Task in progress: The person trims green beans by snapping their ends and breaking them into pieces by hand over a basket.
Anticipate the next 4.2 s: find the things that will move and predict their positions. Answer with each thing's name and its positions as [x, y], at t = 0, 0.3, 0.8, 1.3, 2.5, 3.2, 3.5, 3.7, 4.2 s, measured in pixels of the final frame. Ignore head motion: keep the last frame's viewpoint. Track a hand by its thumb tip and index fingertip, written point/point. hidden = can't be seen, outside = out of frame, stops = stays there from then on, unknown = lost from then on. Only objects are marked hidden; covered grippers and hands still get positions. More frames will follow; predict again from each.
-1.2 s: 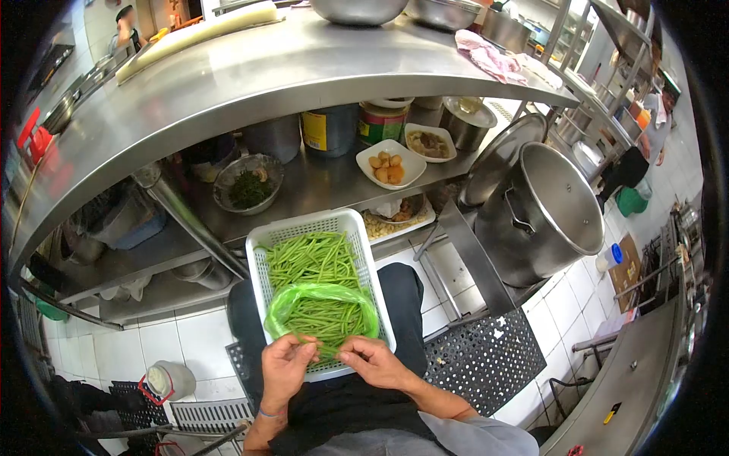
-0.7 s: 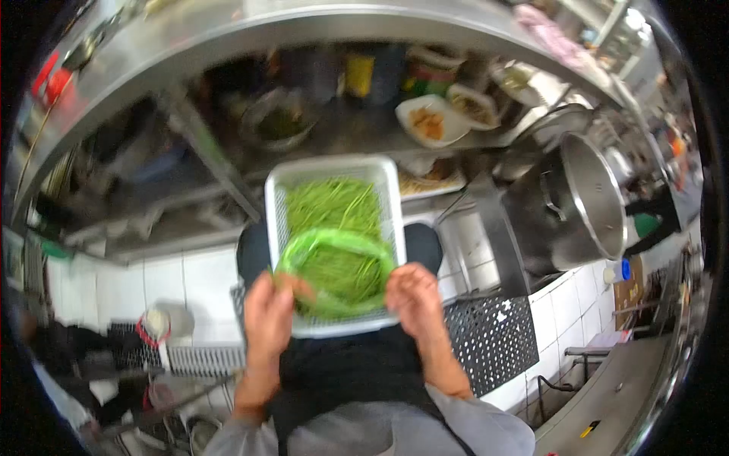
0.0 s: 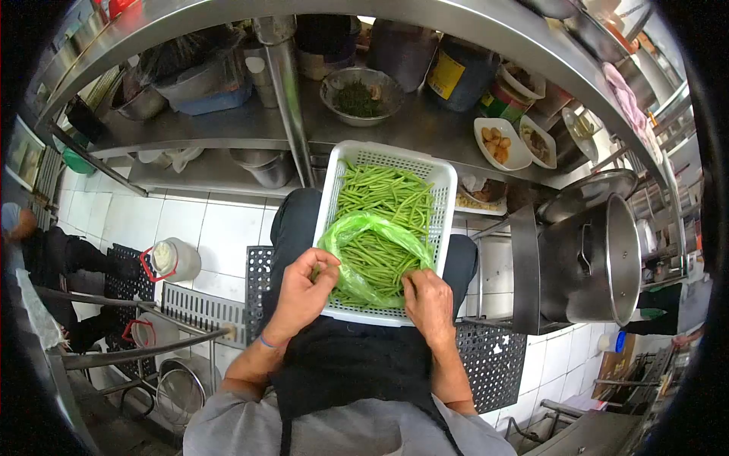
green bean: hidden [402, 288] [394, 322] [378, 297] [379, 301] [325, 278] [291, 245] [296, 247] hidden
green bean: hidden hidden hidden hidden hidden hidden hidden [413, 255] [396, 288]
left hand: [336, 269]/[336, 266] [379, 299]/[381, 282] [403, 337]/[397, 330] [370, 279]/[373, 279] [371, 279]/[368, 282] [325, 273]/[329, 271] [302, 254]/[303, 250] [311, 256]/[315, 260] [388, 290]/[387, 298]
right hand: [409, 281]/[413, 277] [418, 295]/[420, 296] [408, 299]/[411, 300] [401, 300]/[389, 295] [389, 321]/[390, 326] [372, 271]/[377, 271] [380, 270]/[380, 270] [409, 260]/[404, 249] [404, 287]/[398, 284]

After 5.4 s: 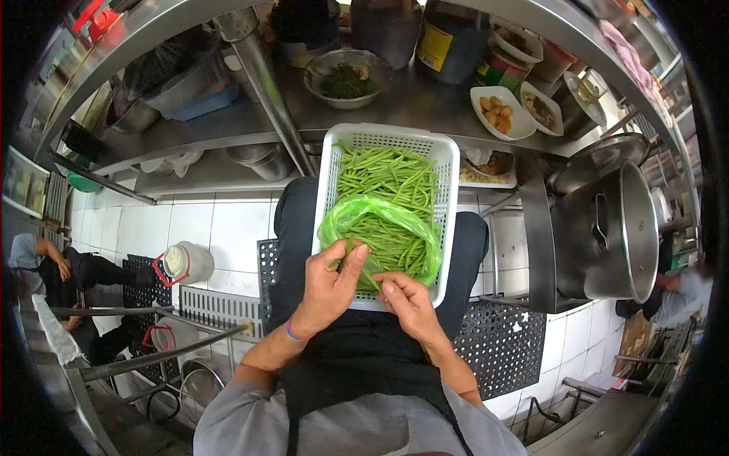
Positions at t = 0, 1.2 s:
green bean: [367, 275] [335, 264]
left hand: [361, 251]/[363, 254] [341, 267]/[352, 278]
right hand: [385, 284]/[373, 282] [406, 261]/[414, 261]

